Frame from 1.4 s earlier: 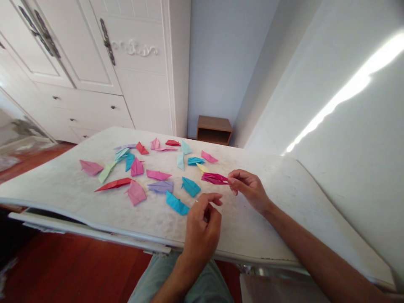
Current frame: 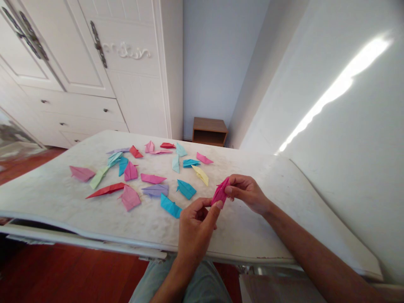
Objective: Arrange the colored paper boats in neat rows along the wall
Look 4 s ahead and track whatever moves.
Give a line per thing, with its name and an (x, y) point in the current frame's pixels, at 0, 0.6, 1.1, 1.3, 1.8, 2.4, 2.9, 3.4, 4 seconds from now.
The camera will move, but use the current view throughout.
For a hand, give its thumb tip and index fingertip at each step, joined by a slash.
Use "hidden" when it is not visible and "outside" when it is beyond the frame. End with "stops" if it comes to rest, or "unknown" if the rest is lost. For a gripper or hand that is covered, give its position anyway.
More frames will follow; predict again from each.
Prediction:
magenta paper boat: (220, 193) (219, 188) (247, 161) (268, 158) (289, 163) (287, 163) stops
left hand: (222, 202)/(219, 206) (222, 201)/(219, 209) (223, 203)/(221, 204) (225, 204)/(222, 205) (229, 204)/(228, 204) (230, 205)/(228, 205) (229, 206)/(228, 207) (228, 208)/(230, 209) (226, 209)/(231, 212)
right hand: (226, 189)/(225, 192) (223, 198)/(221, 201) (249, 164)/(246, 164) (270, 159)/(268, 161) (293, 163)/(289, 167) (285, 162)/(289, 162) (283, 161)/(288, 161) (261, 159)/(258, 159) (228, 179)/(227, 183)

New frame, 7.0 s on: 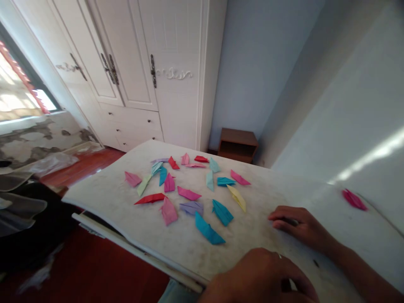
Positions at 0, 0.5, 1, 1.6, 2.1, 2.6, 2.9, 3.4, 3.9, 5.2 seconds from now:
yellow paper boat: (237, 198) (237, 198) (237, 198) (237, 198) (237, 198) (237, 198) (237, 198) (237, 198) (248, 200) (344, 205)
left hand: outside outside outside outside outside outside outside (245, 205)/(253, 197) (242, 199)/(242, 200) (316, 199)/(313, 195)

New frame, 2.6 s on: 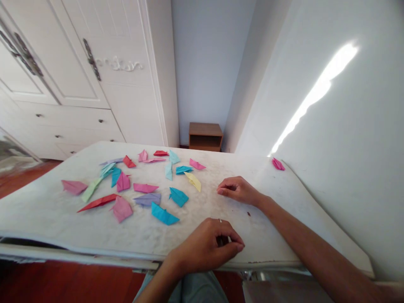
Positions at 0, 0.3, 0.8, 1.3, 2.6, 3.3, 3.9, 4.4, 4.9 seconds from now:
yellow paper boat: (194, 181) (194, 181) (194, 181) (200, 182) (254, 168) (194, 188) stops
blue paper boat: (179, 197) (179, 197) (179, 197) (179, 197) (179, 197) (179, 197) (183, 202) (186, 204) (213, 187)
left hand: (241, 248)/(244, 253) (250, 279)/(236, 278) (194, 186)/(203, 178) (193, 182)/(196, 183) (244, 168)/(243, 166) (181, 181)/(178, 182) (172, 198)/(175, 197) (178, 199)/(176, 196) (210, 177)/(207, 177)

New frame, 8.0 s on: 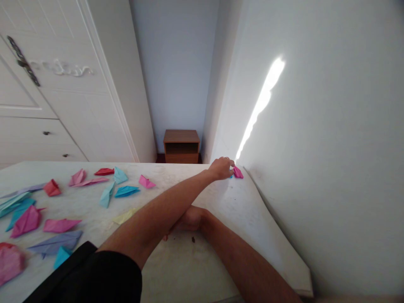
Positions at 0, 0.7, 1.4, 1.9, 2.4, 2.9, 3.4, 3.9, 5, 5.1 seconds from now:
blue paper boat: (231, 176) (209, 180) stops
blue paper boat: (126, 191) (126, 191) (126, 191) (126, 191) (116, 197) (86, 219) (31, 278) (15, 261) (223, 176) (223, 176)
left hand: (232, 171)/(234, 167) (164, 206)/(169, 210) (64, 270)/(76, 275) (59, 294)/(74, 294) (57, 289)/(74, 290) (46, 278)/(69, 256) (27, 277)/(53, 270) (27, 268)/(51, 262) (48, 274)/(71, 261) (47, 274)/(71, 260)
right hand: (151, 224)/(157, 231) (171, 216)/(173, 209) (160, 218)/(164, 208) (131, 205)/(135, 197) (120, 200)/(127, 202) (88, 216)/(106, 218) (48, 260)/(70, 260) (37, 255)/(58, 252) (215, 168)/(216, 170) (217, 166)/(218, 169)

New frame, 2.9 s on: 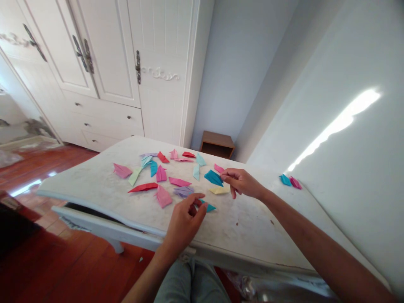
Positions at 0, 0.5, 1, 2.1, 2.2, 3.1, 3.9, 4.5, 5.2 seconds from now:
blue paper boat: (214, 178) (210, 199) (203, 187) (286, 180) stops
left hand: (207, 204)/(206, 198) (207, 198)/(204, 201) (203, 193)/(202, 197) (209, 201)/(205, 201) (210, 201)/(205, 200) (207, 208)/(203, 204) (211, 206)/(206, 203) (183, 185)/(181, 186) (168, 178)/(161, 171)
right hand: (220, 177)/(220, 182) (219, 192)/(215, 198) (210, 188)/(208, 192) (276, 171)/(277, 173) (279, 170)/(278, 173) (271, 180)/(272, 184) (266, 182)/(263, 184) (243, 194)/(241, 199) (242, 196)/(239, 198)

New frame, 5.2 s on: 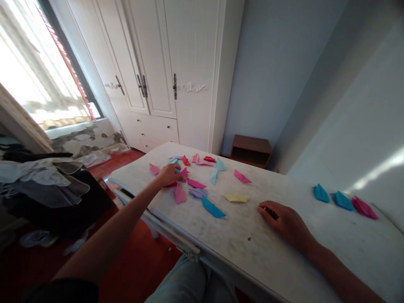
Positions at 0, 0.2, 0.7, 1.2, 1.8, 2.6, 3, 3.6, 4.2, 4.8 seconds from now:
magenta paper boat: (184, 174) (185, 174) (207, 173) (287, 178) (301, 184) (303, 186) (305, 185) stops
left hand: (186, 179)/(182, 172) (188, 176)/(183, 174) (207, 171)/(199, 175) (286, 176)/(281, 176) (301, 180)/(298, 181) (308, 190)/(308, 188) (313, 189)/(311, 189) (312, 190)/(314, 187) (291, 180)/(291, 182) (213, 217)/(212, 223)

